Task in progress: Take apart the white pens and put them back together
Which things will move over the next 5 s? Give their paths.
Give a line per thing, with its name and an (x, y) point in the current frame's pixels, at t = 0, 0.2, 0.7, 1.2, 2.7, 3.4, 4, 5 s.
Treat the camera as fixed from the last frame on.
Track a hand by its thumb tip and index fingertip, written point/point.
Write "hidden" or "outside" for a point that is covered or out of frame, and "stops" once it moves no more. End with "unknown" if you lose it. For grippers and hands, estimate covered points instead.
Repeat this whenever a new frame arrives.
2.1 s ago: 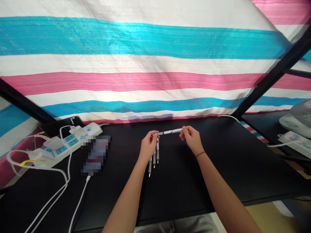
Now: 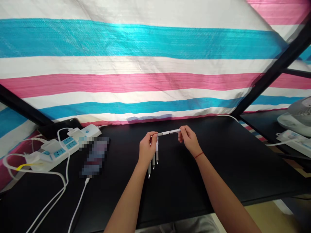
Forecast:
white pen with grey grip: (169, 132) (168, 134) (177, 136) (176, 142) (176, 143) (176, 142) (166, 133) (177, 129)
left hand: (156, 135)/(158, 134) (156, 135)/(158, 135) (174, 147)/(174, 147) (177, 148)/(178, 146) (177, 150)/(178, 149) (177, 149)/(178, 148) (165, 140)/(164, 141) (152, 140)/(153, 139)
right hand: (182, 128)/(179, 131) (177, 131)/(176, 132) (181, 129)/(183, 121) (176, 134)/(179, 127) (175, 135)/(177, 129) (176, 133)/(177, 127) (166, 145)/(166, 149) (178, 135)/(178, 133)

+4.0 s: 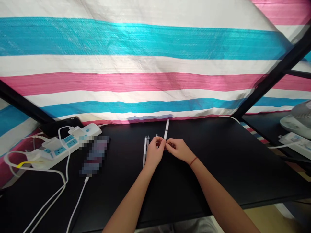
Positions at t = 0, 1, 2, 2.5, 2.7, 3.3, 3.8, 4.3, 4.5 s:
white pen with grey grip: (166, 133) (178, 129) (174, 129) stops
white pen with grey grip: (157, 144) (157, 144) (157, 144) (158, 145) (161, 143) (172, 137) stops
left hand: (165, 140)/(164, 141) (152, 140)/(153, 139) (148, 142)/(148, 138) (161, 147)/(158, 139) (161, 146)/(158, 144) (165, 141)/(165, 140) (163, 140)/(163, 146) (156, 136)/(157, 133) (156, 135)/(158, 132)
right hand: (166, 145)/(166, 150) (178, 135)/(178, 134) (176, 136)/(175, 132) (170, 141)/(167, 140) (166, 144)/(164, 146) (179, 128)/(181, 134) (179, 130)/(179, 135) (182, 128)/(181, 132) (182, 128)/(183, 136)

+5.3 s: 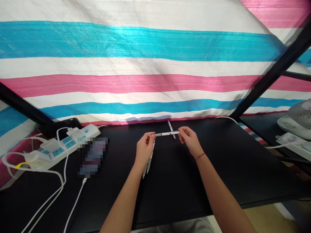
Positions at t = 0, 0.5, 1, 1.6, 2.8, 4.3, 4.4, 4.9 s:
white pen with grey grip: (166, 134) (166, 134) (166, 134) (170, 129) (171, 129) (164, 133) stops
left hand: (154, 135)/(155, 134) (153, 135)/(155, 134) (153, 135)/(154, 133) (147, 133)/(149, 132) (146, 134)/(146, 132) (153, 135)/(152, 133) stops

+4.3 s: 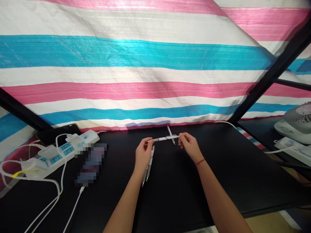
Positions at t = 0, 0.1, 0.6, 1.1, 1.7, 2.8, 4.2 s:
white pen with grey grip: (164, 138) (164, 137) (164, 139) (166, 141) (168, 139) (172, 150) (172, 151)
left hand: (153, 140)/(152, 139) (152, 140)/(151, 139) (153, 141)/(153, 140) (154, 141)/(155, 141) (158, 144)/(158, 143) (173, 154)/(175, 155) (173, 155)/(174, 158)
right hand: (180, 135)/(179, 139) (179, 136)/(179, 134) (178, 137)/(177, 138) (178, 136)/(177, 140) (178, 135)/(177, 133) (172, 141)/(172, 135) (172, 141)/(172, 136)

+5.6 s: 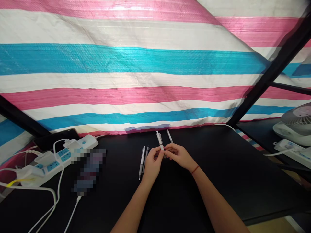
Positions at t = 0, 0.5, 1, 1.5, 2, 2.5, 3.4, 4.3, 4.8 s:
white pen with grey grip: (161, 145) (171, 140) (173, 138) (171, 139) stops
white pen with grey grip: hidden hidden hidden hidden (151, 169) (164, 154) (166, 149) (166, 147) (166, 145)
left hand: (164, 151)/(164, 148) (161, 150)/(162, 146) (164, 153)/(167, 151) (159, 151)/(162, 149) (155, 155)/(152, 157) (164, 155)/(164, 155) (161, 152)/(160, 157) (159, 152)/(159, 155) (155, 147)/(157, 145)
right hand: (166, 153)/(164, 149) (173, 146)/(173, 150) (178, 140)/(178, 147) (176, 142)/(178, 146) (177, 143)/(177, 147) (166, 148)/(166, 154) (173, 142)/(176, 150) (178, 139)/(180, 148) (177, 141)/(175, 141)

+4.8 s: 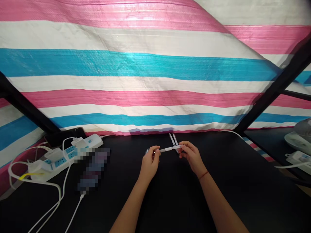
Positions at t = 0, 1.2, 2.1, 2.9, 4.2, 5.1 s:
white pen with grey grip: (170, 149) (169, 148) (169, 148) (177, 141) (174, 145) (170, 146)
left hand: (159, 150)/(160, 148) (157, 150)/(158, 148) (156, 149)/(157, 148) (148, 146)/(149, 144) (148, 146)/(149, 145) (153, 148)/(154, 147)
right hand: (182, 145)/(179, 145) (181, 144)/(182, 152) (181, 144)/(181, 149) (186, 144)/(186, 144) (187, 142)/(187, 143) (184, 143)/(183, 143)

